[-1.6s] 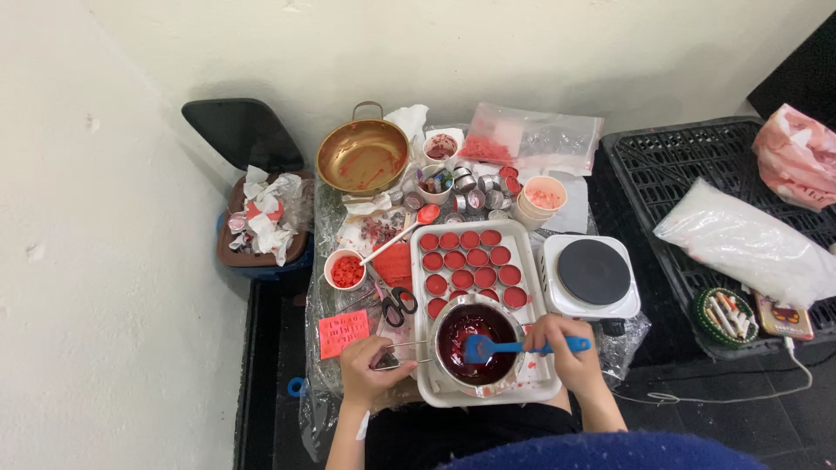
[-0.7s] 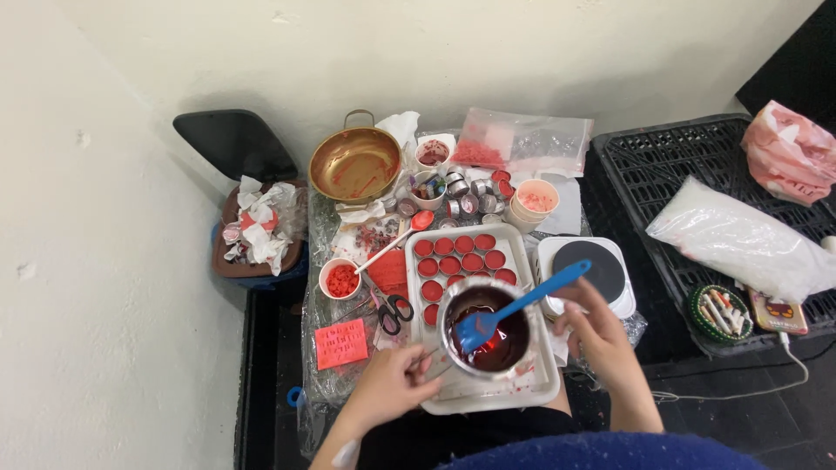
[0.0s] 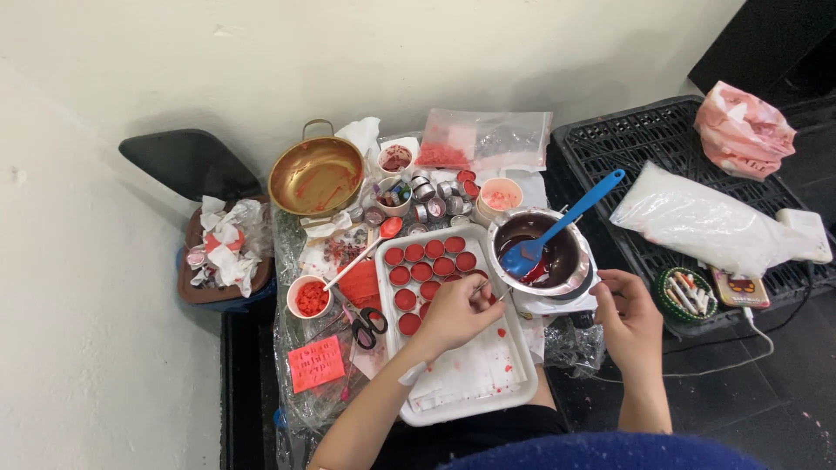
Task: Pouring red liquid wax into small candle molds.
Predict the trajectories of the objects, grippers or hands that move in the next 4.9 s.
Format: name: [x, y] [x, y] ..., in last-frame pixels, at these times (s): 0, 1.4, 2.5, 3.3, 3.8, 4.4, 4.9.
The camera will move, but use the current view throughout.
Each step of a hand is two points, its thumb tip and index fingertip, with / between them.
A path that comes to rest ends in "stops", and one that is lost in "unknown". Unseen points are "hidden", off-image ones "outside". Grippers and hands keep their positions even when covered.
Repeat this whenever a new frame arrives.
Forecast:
steel melting pot: [539, 255] [354, 289] [320, 298] [330, 306] [327, 302] stops
blue silicone spatula: [559, 226] [395, 275] [357, 280] [367, 289] [363, 283] stops
empty metal tealight mold: hidden hidden [415, 271] [400, 349] [398, 342] stops
empty metal tealight mold: hidden hidden hidden hidden [433, 213] [422, 235] [423, 333]
left hand: [502, 309]/[483, 303] [353, 360]/[342, 363] [325, 369]/[315, 373] [335, 378]/[322, 388] [334, 370]/[322, 379] [328, 375]/[319, 380] [331, 375]/[317, 384]
right hand: [599, 288]/[599, 275] [447, 263]/[433, 240] [421, 283]/[413, 269] [404, 366]/[398, 345] [435, 218]/[432, 205] [424, 240]/[423, 234] [428, 347]/[428, 341]

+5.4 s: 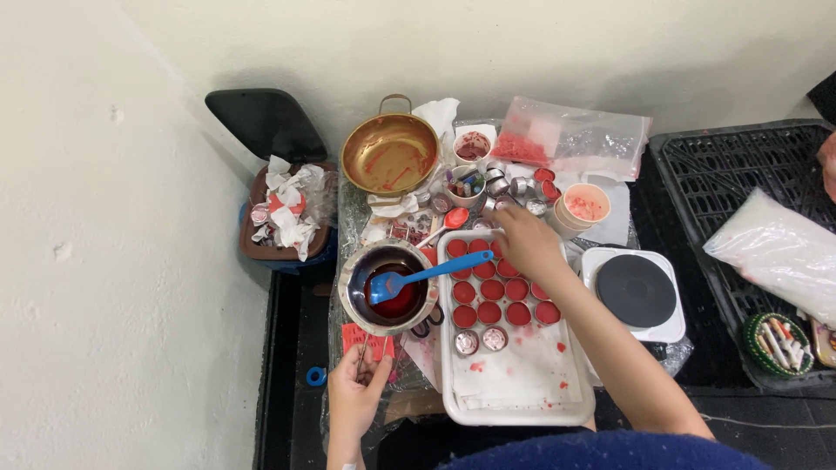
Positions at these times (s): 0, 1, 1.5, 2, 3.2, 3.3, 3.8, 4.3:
steel melting pot: [388, 287] [387, 285] [349, 282] [361, 278] [378, 282] [380, 281] [388, 274] [407, 280]
blue silicone spatula: [426, 274] [421, 272] [387, 266] [398, 261] [416, 270] [417, 268] [425, 261] [444, 268]
empty metal tealight mold: hidden hidden hidden [492, 255] [516, 340] stops
empty metal tealight mold: hidden hidden hidden [508, 210] [508, 210] [508, 210] [529, 276] [552, 350]
left hand: [389, 358]/[380, 360] [386, 357]/[375, 364] [352, 356]/[340, 363] [368, 352]/[355, 358] [381, 356]/[371, 358] [382, 355]/[370, 359] [390, 344]/[379, 350] [406, 351]/[392, 360]
right hand: [496, 232]/[489, 219] [462, 201]/[465, 197] [485, 220]/[479, 218] [501, 248]/[503, 244] [528, 320]/[540, 315] [527, 272]/[543, 274] [507, 201]/[507, 204] [555, 365]/[552, 358]

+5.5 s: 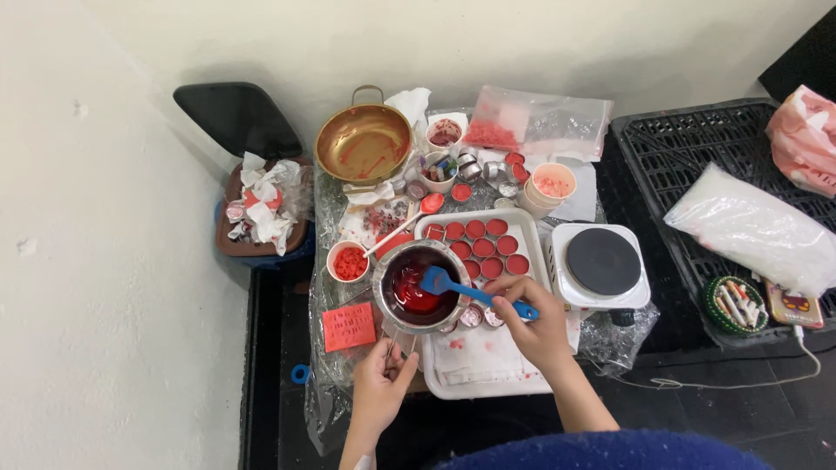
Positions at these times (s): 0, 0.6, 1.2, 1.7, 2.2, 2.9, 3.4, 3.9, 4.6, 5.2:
steel melting pot: [421, 286] [440, 290] [441, 286] [418, 265] [416, 265] [420, 268] [430, 271] [423, 266] [428, 265] [432, 264]
blue silicone spatula: [475, 294] [492, 299] [503, 313] [525, 294] [530, 306] [536, 309] [495, 299] [527, 288] [542, 302] [511, 299]
left hand: [415, 357]/[399, 365] [430, 364]/[413, 370] [433, 361]/[415, 368] [415, 337]/[399, 347] [414, 332]/[400, 342] [418, 337]/[402, 348] stops
right hand: [496, 300]/[504, 300] [520, 308]/[511, 303] [522, 326]/[521, 317] [556, 319]/[554, 307] [558, 330]/[556, 317] [569, 333]/[567, 323] [521, 306]/[518, 298] [576, 304]/[572, 294] [583, 326]/[584, 315] [546, 323]/[545, 315]

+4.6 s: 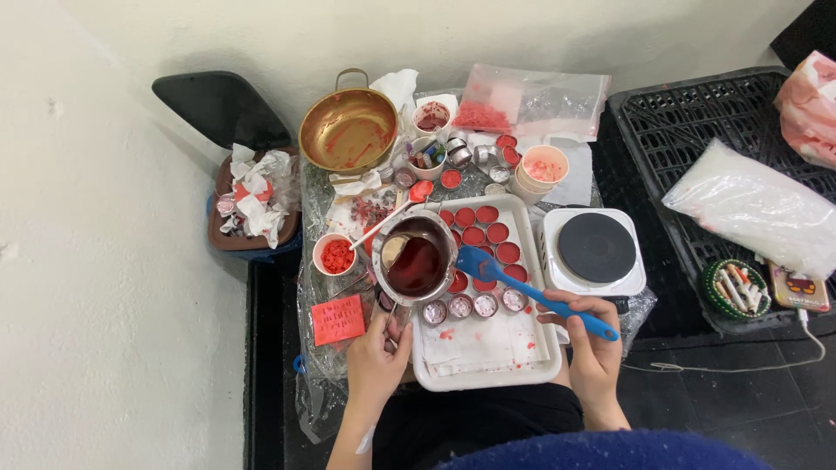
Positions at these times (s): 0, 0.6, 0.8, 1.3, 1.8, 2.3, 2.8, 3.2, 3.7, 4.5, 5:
blue silicone spatula: [530, 292] [498, 290] [485, 287] [511, 276] [530, 288] [524, 294] [505, 284] [491, 282] [533, 284] [521, 298] [495, 287]
right hand: [573, 316]/[573, 305] [535, 314]/[534, 306] [510, 299]/[507, 292] [563, 292]/[555, 284] [573, 317]/[571, 307] [569, 327]/[563, 321] [545, 308]/[540, 302] [534, 289]/[525, 286] [575, 311]/[569, 302] [561, 333]/[553, 323] [530, 293]/[525, 286]

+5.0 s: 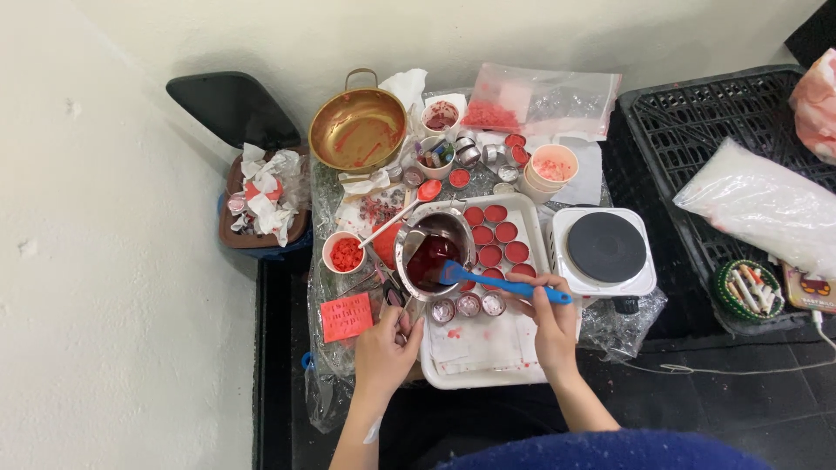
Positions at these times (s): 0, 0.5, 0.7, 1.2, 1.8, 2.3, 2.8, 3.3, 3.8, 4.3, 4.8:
blue silicone spatula: [502, 285] [533, 283] [537, 292] [535, 305] [505, 286] [529, 279] [545, 294] [545, 293] [539, 295] [550, 290] [534, 301]
right hand: [537, 291]/[531, 283] [584, 306]/[586, 290] [585, 322]/[590, 306] [577, 339]/[580, 324] [536, 297]/[533, 286] [584, 303]/[578, 294] [592, 323]/[585, 311] [592, 329]/[586, 317] [581, 329]/[576, 317] [599, 318]/[594, 306] [573, 327]/[569, 318]

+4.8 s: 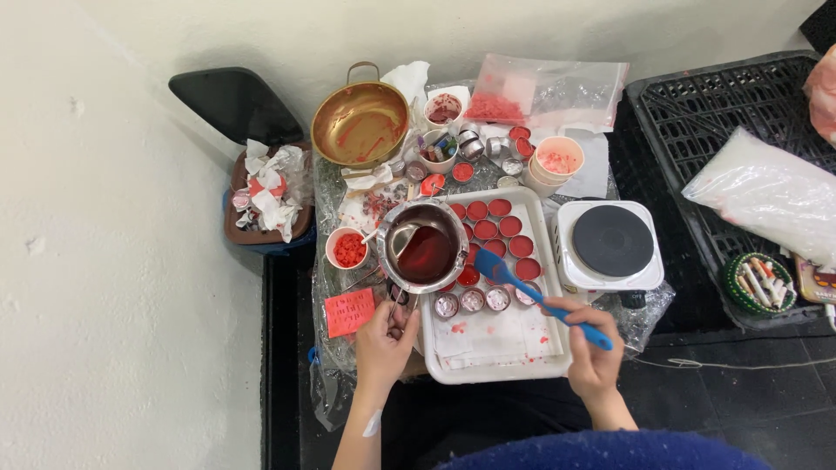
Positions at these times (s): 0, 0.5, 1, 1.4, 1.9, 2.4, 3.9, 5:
steel melting pot: [422, 245] [420, 247] [418, 247] [418, 248] [418, 249] [418, 249] [420, 250] [456, 245]
blue silicone spatula: [537, 298] [518, 301] [520, 301] [521, 301] [520, 302] [516, 304] [513, 295] [539, 277]
left hand: [417, 313]/[401, 326] [415, 315]/[400, 328] [412, 315]/[396, 328] [412, 317]/[396, 331] [413, 319]/[397, 332] [412, 319]/[396, 333] [414, 320]/[399, 333] [442, 311]/[425, 315]
right hand: [576, 324]/[572, 315] [545, 327]/[541, 318] [547, 326]/[541, 317] [544, 323]/[540, 316] [538, 327]/[535, 319] [532, 332]/[531, 327] [534, 318]/[528, 310] [568, 300]/[567, 292]

